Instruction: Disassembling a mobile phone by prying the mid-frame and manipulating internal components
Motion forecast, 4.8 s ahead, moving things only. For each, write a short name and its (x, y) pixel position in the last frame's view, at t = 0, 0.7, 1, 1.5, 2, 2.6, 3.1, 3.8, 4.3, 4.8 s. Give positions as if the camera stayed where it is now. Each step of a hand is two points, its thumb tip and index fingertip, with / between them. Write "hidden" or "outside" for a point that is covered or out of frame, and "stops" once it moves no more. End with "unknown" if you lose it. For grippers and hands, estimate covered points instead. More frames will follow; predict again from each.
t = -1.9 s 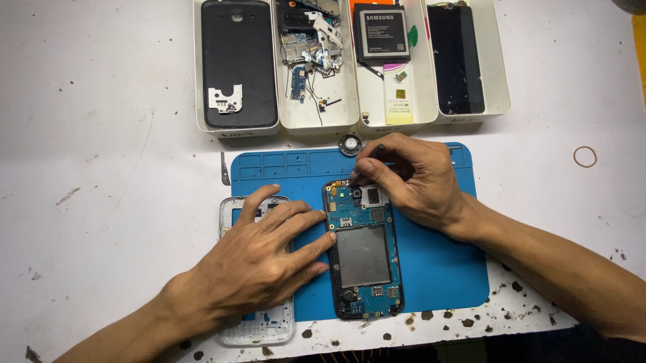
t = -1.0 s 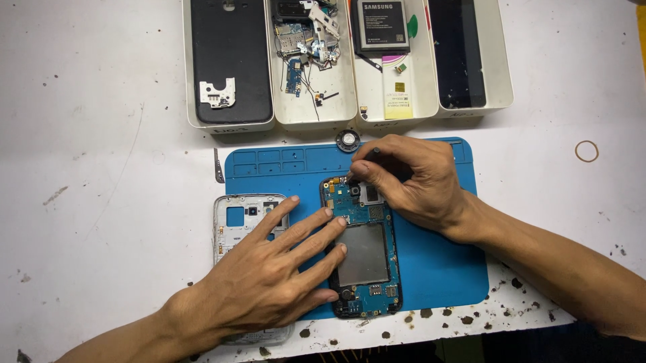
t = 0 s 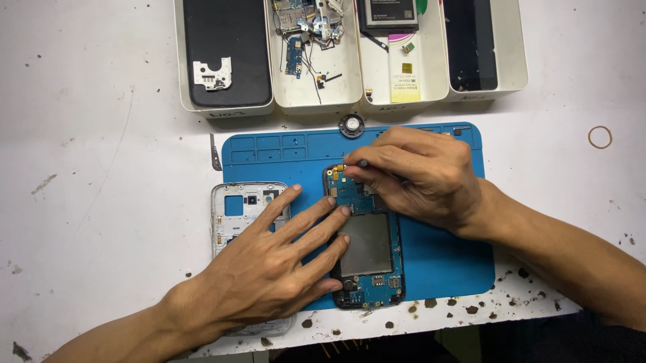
small black precision screwdriver: (362, 163) (362, 155) (364, 156) (367, 157) (369, 159) (392, 130) (385, 146) (382, 145) (388, 142) (386, 137)
small round speaker magnet: (351, 125) (351, 125) (351, 125) (351, 125) (351, 125) (351, 122) (349, 136) (347, 142) stops
left hand: (343, 284)/(344, 241) (325, 205)/(323, 176) (362, 173)/(360, 129) (357, 169)/(331, 112) (365, 177)/(352, 132) (334, 156)/(348, 128) (321, 149)/(340, 137) (319, 164)/(345, 150) (309, 152)/(342, 162) (311, 149)/(345, 159)
right hand: (347, 169)/(349, 160) (358, 165)/(351, 143) (358, 159)/(357, 148) (354, 169)/(356, 166) (370, 169)/(360, 153) (402, 144)/(406, 133) (398, 162)/(394, 147) (395, 160)/(392, 145) (404, 147)/(400, 139) (409, 142)/(400, 135)

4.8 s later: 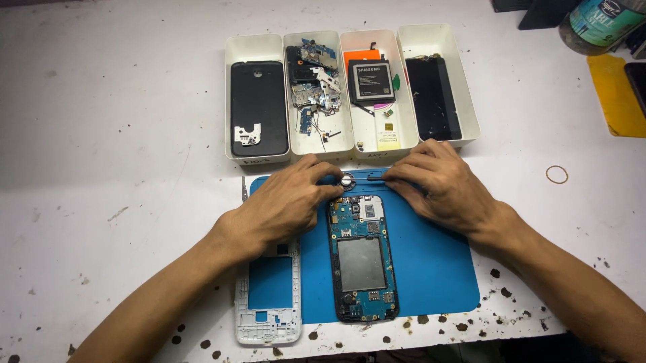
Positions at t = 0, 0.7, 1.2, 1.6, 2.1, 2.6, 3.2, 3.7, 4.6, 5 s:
small black precision screwdriver: (376, 178) (382, 178) (373, 180) (380, 177) (381, 181) (388, 177) (382, 181) (375, 182) (380, 188) (382, 192)
left hand: (316, 186)/(343, 195) (313, 189)/(341, 196) (308, 188)/(341, 195) (306, 188)/(340, 193) (309, 187)/(342, 194) (311, 188)/(341, 195) (310, 187)/(341, 194) (311, 189)/(341, 194) (319, 200)/(339, 187) (310, 218)/(332, 201)
right hand: (393, 181)/(386, 176) (398, 180)/(393, 175) (388, 180)/(383, 178) (395, 176)/(389, 170) (393, 185)/(393, 179) (403, 180)/(402, 174) (393, 183)/(393, 178) (385, 186)/(385, 180) (407, 209)/(399, 202) (382, 191)/(375, 181)

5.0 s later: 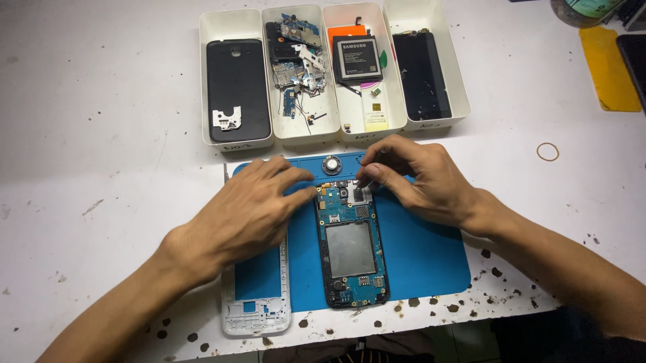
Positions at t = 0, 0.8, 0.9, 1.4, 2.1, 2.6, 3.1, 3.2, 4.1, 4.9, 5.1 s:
small black precision screwdriver: (369, 174) (343, 171) (343, 171) hidden hidden hidden hidden hidden hidden hidden hidden
left hand: (296, 205)/(319, 186) (318, 232)/(322, 207) (317, 233)/(323, 207) (315, 225)/(324, 207) (336, 189)/(320, 155) (334, 186)/(312, 156) (337, 186)/(313, 154) (340, 185)/(313, 155) (342, 188)/(311, 160) (339, 194)/(342, 195) (333, 187)/(318, 203)
right hand: (369, 174)/(362, 164) (338, 175)/(344, 171) (338, 176)/(344, 171) (333, 183)/(326, 172) (329, 184)/(333, 174) (330, 182)/(338, 173) (330, 184)/(326, 170) (327, 192)/(329, 163) (326, 189)/(324, 175) (332, 190)/(359, 203) (330, 189)/(359, 199)

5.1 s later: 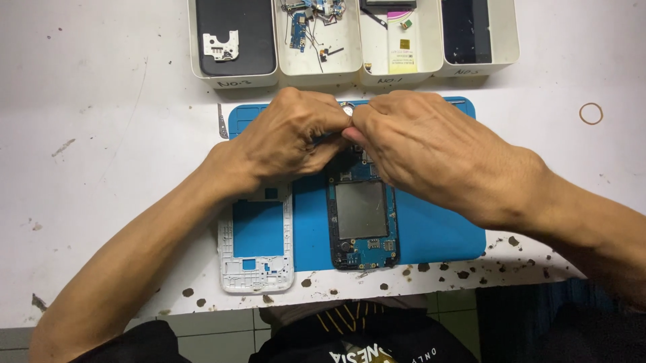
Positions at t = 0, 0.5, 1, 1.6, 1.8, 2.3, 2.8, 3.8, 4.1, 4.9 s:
small black precision screwdriver: hidden hidden hidden hidden (416, 131) (431, 154) (428, 152) stops
left hand: (349, 134)/(331, 152) (352, 131)/(329, 152) (360, 140)/(362, 139) (339, 167)/(332, 128) (347, 184)/(338, 133) (351, 193)/(346, 145) (351, 192)/(351, 148) (352, 194)/(336, 153) (353, 197)/(343, 148) (350, 193)/(348, 155)
right hand: (349, 136)/(382, 150) (377, 136)/(378, 149) (369, 132)/(360, 130) (372, 121)/(390, 125) (429, 140)/(417, 123) (443, 171)/(437, 152) (441, 171)/(432, 151) stops

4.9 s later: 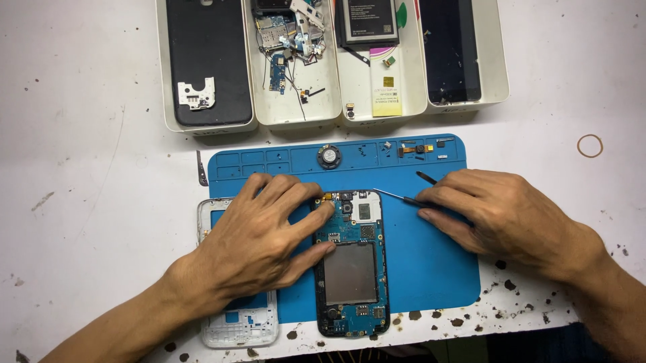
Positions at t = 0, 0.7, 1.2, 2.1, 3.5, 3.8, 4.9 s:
small black precision screwdriver: (410, 202) (411, 198) (411, 196) (405, 194) (381, 181) stops
left hand: (332, 248)/(329, 208) (333, 245)/(328, 206) (334, 246)/(329, 206) (335, 244)/(319, 212) (278, 180)/(277, 176) (267, 177)/(269, 174) (278, 190)/(272, 177)
right hand: (423, 220)/(416, 198) (424, 219)/(417, 199) (421, 217)/(418, 198) (415, 215)/(414, 199) (375, 257)/(376, 191) (377, 244)/(372, 192) (372, 243)/(370, 190)

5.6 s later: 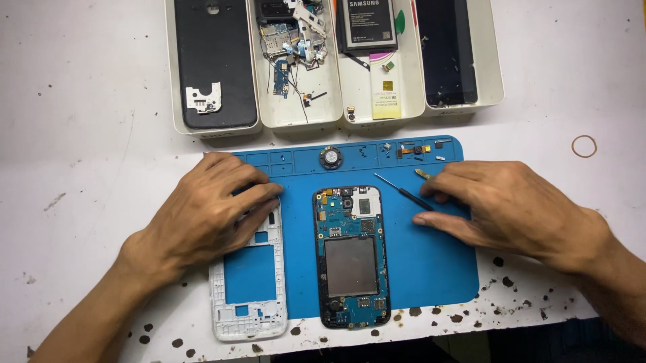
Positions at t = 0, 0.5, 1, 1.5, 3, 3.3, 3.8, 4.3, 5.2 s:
small black precision screwdriver: (408, 194) (411, 192) (388, 192) (361, 191) (341, 186) hidden hidden hidden hidden
white phone mid-frame: (248, 266) (261, 262) (259, 263) stops
left hand: (278, 204)/(279, 190) (284, 196)/(286, 181) (285, 195)/(285, 183) (285, 196)/(286, 182) (285, 195)/(285, 183) (284, 194)/(288, 175) (342, 209)/(346, 162) (335, 202)/(326, 153) (334, 204)/(328, 162)
right hand: (424, 228)/(424, 196) (427, 210)/(423, 194) (405, 218)/(395, 207) (367, 187)/(354, 181) (346, 186)/(337, 180) (348, 194)/(330, 178) (331, 213)/(339, 197) (327, 205)/(341, 205) (378, 185)/(379, 201)

